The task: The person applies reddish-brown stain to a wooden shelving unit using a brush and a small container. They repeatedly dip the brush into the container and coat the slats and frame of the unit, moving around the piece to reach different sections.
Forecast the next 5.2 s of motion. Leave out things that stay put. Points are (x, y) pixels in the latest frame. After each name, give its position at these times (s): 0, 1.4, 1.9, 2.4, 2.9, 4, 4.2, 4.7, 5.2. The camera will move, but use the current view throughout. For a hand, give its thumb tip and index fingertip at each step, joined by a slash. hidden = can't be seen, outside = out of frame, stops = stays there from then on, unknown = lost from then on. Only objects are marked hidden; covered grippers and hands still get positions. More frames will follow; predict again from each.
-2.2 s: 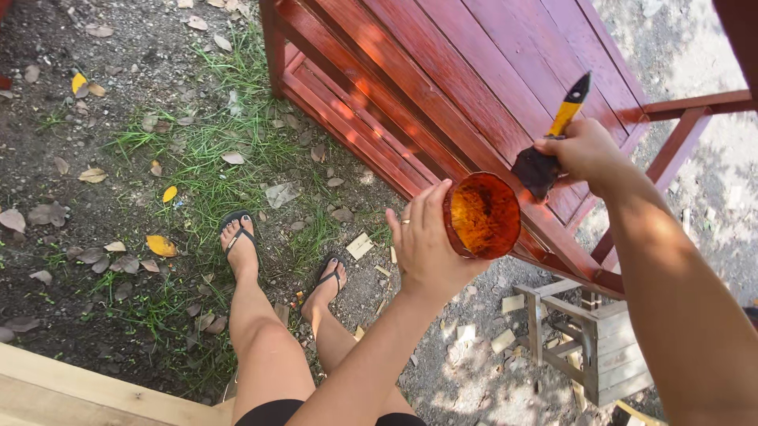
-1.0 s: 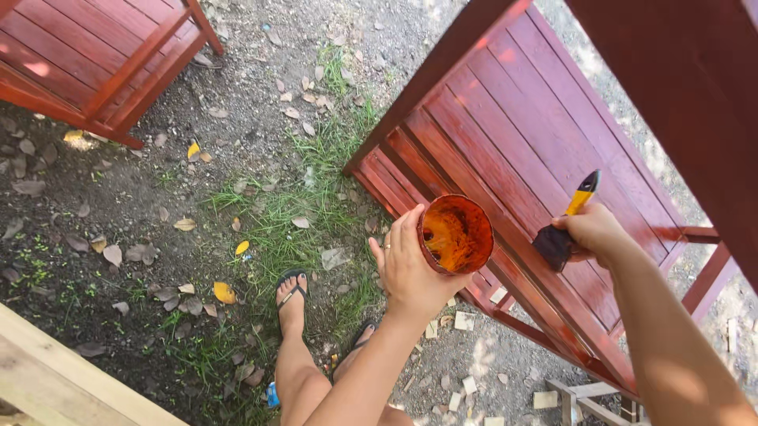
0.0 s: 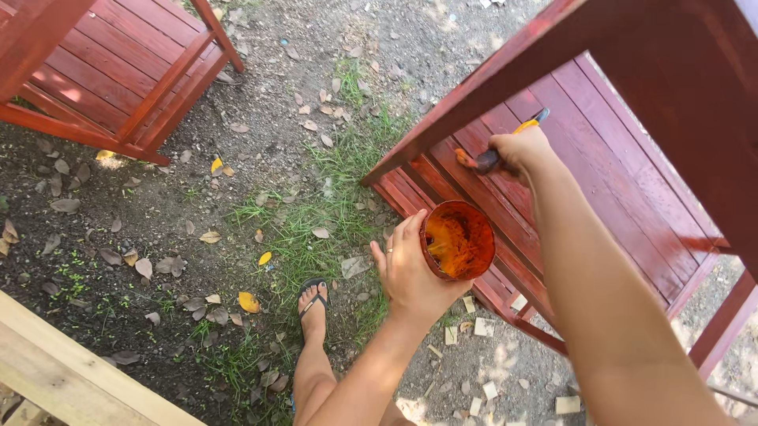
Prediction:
cut plastic bottle stain container: (457, 240) (612, 367) outside outside outside outside outside outside outside
yellow and black handled brush: (506, 143) (625, 332) (666, 416) outside outside outside outside outside outside
left hand: (474, 274)/(423, 211) (625, 408)/(578, 328) outside/(596, 391) outside outside outside outside outside outside
right hand: (492, 142)/(502, 144) (629, 355)/(637, 340) (652, 407)/(667, 414) outside outside outside outside outside outside

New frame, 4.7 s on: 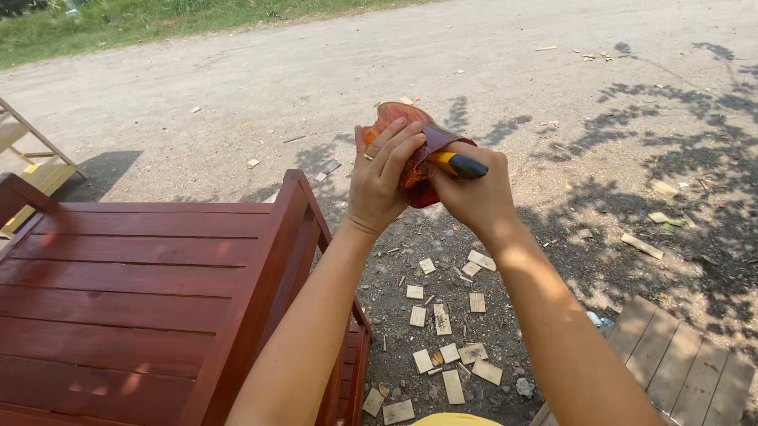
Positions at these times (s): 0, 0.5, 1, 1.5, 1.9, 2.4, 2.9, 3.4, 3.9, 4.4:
cut plastic bottle stain container: (412, 151) (427, 101) (404, 83) (381, 51) (385, 33) (349, 208) (325, 337) (302, 373) (301, 399) (314, 407)
yellow and black handled brush: (445, 161) (464, 103) (449, 81) (406, 60) (405, 43) (371, 195) (333, 273) (279, 312) (250, 394) (246, 423)
left hand: (419, 166)/(420, 136) (424, 113)/(434, 83) (405, 96)/(411, 59) (381, 78)/(386, 28) (394, 61)/(394, 9) (375, 226)/(322, 202) (355, 344)/(296, 349) (329, 364)/(277, 397) (314, 372)/outside (323, 380)/outside
right hand: (429, 165)/(430, 154) (441, 104)/(440, 99) (430, 73)/(430, 71) (389, 69)/(388, 62) (397, 44)/(398, 37) (370, 211)/(357, 199) (332, 262)/(332, 264) (271, 301)/(273, 311) (226, 376)/(229, 379) (216, 423)/(238, 421)

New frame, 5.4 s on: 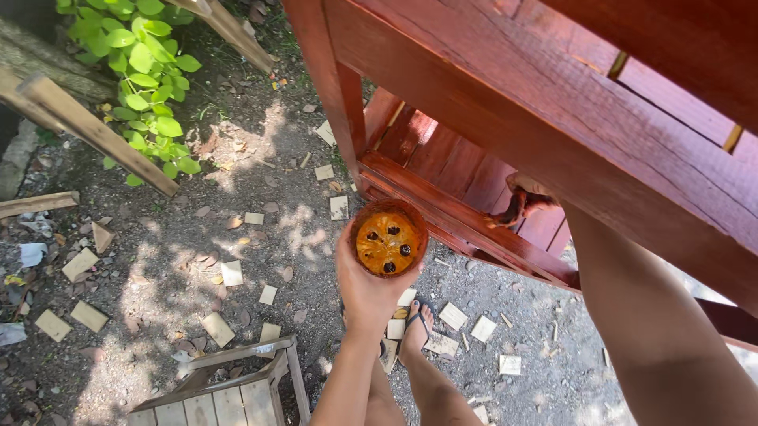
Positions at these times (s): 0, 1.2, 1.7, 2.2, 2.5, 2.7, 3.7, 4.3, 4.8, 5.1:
cut plastic bottle stain container: (388, 239) (449, 259) (470, 272) (454, 269) (435, 263) (418, 256) (396, 246) (397, 251) (419, 265) (447, 284)
yellow and black handled brush: (521, 206) (544, 209) (566, 200) (551, 172) (557, 193) (469, 122) (514, 150) (436, 112) (466, 139) (523, 184)
left hand: (423, 263)/(359, 219) (483, 290)/(414, 237) (498, 304)/(432, 244) (480, 303)/(414, 243) (463, 296)/(396, 239) (443, 288)/(380, 233) (423, 276)/(362, 222) (424, 279)/(367, 228) (443, 295)/(385, 239) (473, 317)/(415, 253)
right hand: (511, 158)/(516, 162) (529, 212)/(542, 202) (546, 207)/(552, 200) (536, 186)/(546, 180) (536, 197)/(545, 186) (457, 126)/(467, 125) (503, 151)/(501, 145) (438, 97)/(430, 98) (456, 127)/(455, 138) (513, 170)/(516, 176)

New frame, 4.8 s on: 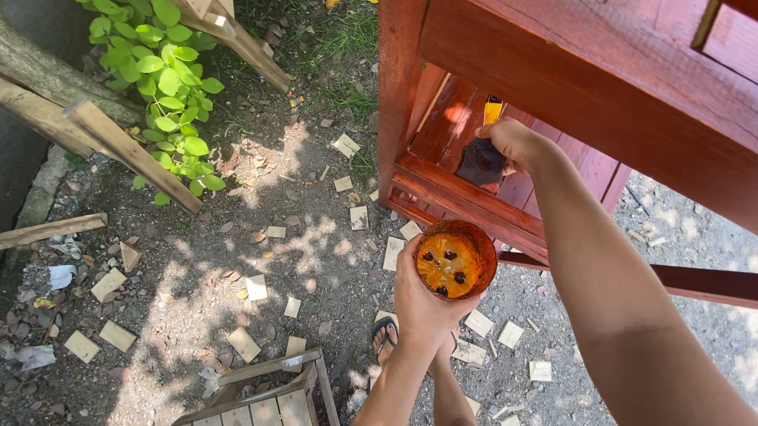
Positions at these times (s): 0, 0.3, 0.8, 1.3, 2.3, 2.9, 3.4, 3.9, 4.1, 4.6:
cut plastic bottle stain container: (455, 260) (485, 277) (527, 282) (493, 292) outside outside outside outside (721, 56) (700, 141)
yellow and black handled brush: (487, 140) (547, 180) (579, 206) (547, 162) outside outside outside outside outside (634, 19)
left hand: (481, 289)/(420, 237) (513, 309)/(451, 249) (547, 315)/(494, 249) (517, 323)/(462, 263) outside outside outside outside/(743, 49) (749, 51)/(696, 77) (711, 106)/(692, 196)
right hand: (477, 129)/(476, 139) (536, 168)/(538, 173) (566, 204)/(571, 205) (552, 188)/(557, 167) outside outside outside outside outside outside/(603, 23)

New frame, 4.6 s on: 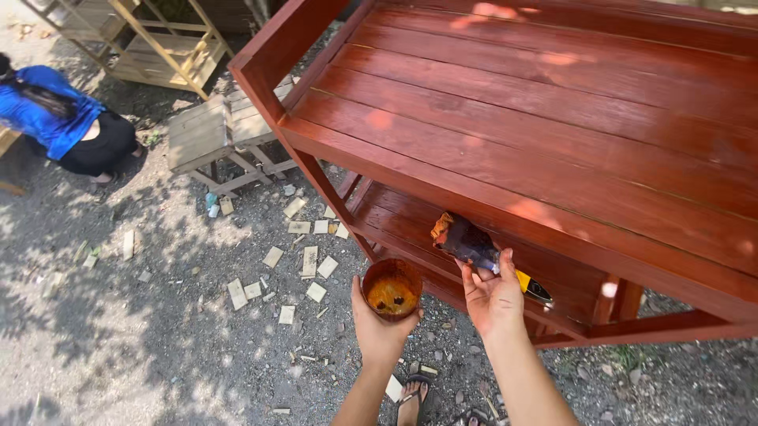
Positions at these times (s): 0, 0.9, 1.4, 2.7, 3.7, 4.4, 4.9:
cut plastic bottle stain container: (392, 290) (346, 249) (336, 250) (344, 249) (347, 229) (350, 211) (348, 204)
yellow and black handled brush: (491, 259) (395, 214) (402, 196) (407, 192) (413, 119) (389, 124) (384, 139)
left hand: (421, 305)/(353, 272) (370, 260)/(326, 243) (360, 259)/(318, 243) (366, 262)/(329, 242) (356, 229)/(328, 212) (366, 210)/(324, 201) (364, 204)/(325, 196)
right hand: (509, 245)/(487, 239) (382, 212)/(387, 198) (386, 201)/(393, 187) (389, 198)/(394, 184) (399, 122)/(402, 108) (372, 130)/(372, 114) (370, 143)/(367, 129)

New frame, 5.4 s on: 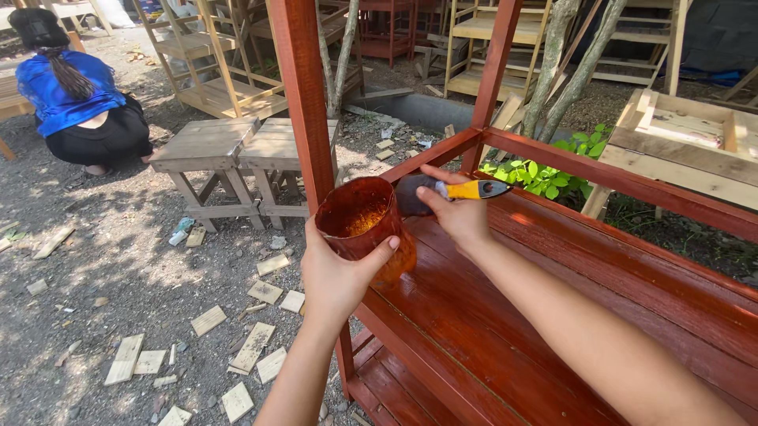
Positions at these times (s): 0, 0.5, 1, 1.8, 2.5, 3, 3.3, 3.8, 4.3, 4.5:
cut plastic bottle stain container: (366, 230) (384, 248) (400, 239) (402, 234) (422, 232) (418, 229) (410, 225) (432, 225) (472, 239) (503, 243)
yellow and black handled brush: (448, 192) (500, 146) (494, 159) (507, 151) (542, 152) (505, 154) (546, 192) (674, 216) (604, 187) outside
left hand: (395, 239)/(336, 207) (410, 261)/(357, 221) (428, 254)/(375, 215) (433, 248)/(377, 205) (452, 253)/(396, 205) (448, 246)/(393, 199) (440, 244)/(385, 199) (463, 249)/(410, 196) (504, 274)/(440, 207) (537, 274)/(474, 202)
right hand: (423, 189)/(427, 168) (483, 146)/(489, 128) (473, 160)/(476, 139) (494, 149)/(500, 132) (528, 156)/(527, 135) (500, 156)/(491, 139) (551, 192)/(522, 178) (654, 214)/(651, 189) (593, 189)/(586, 171) (740, 248)/(740, 221)

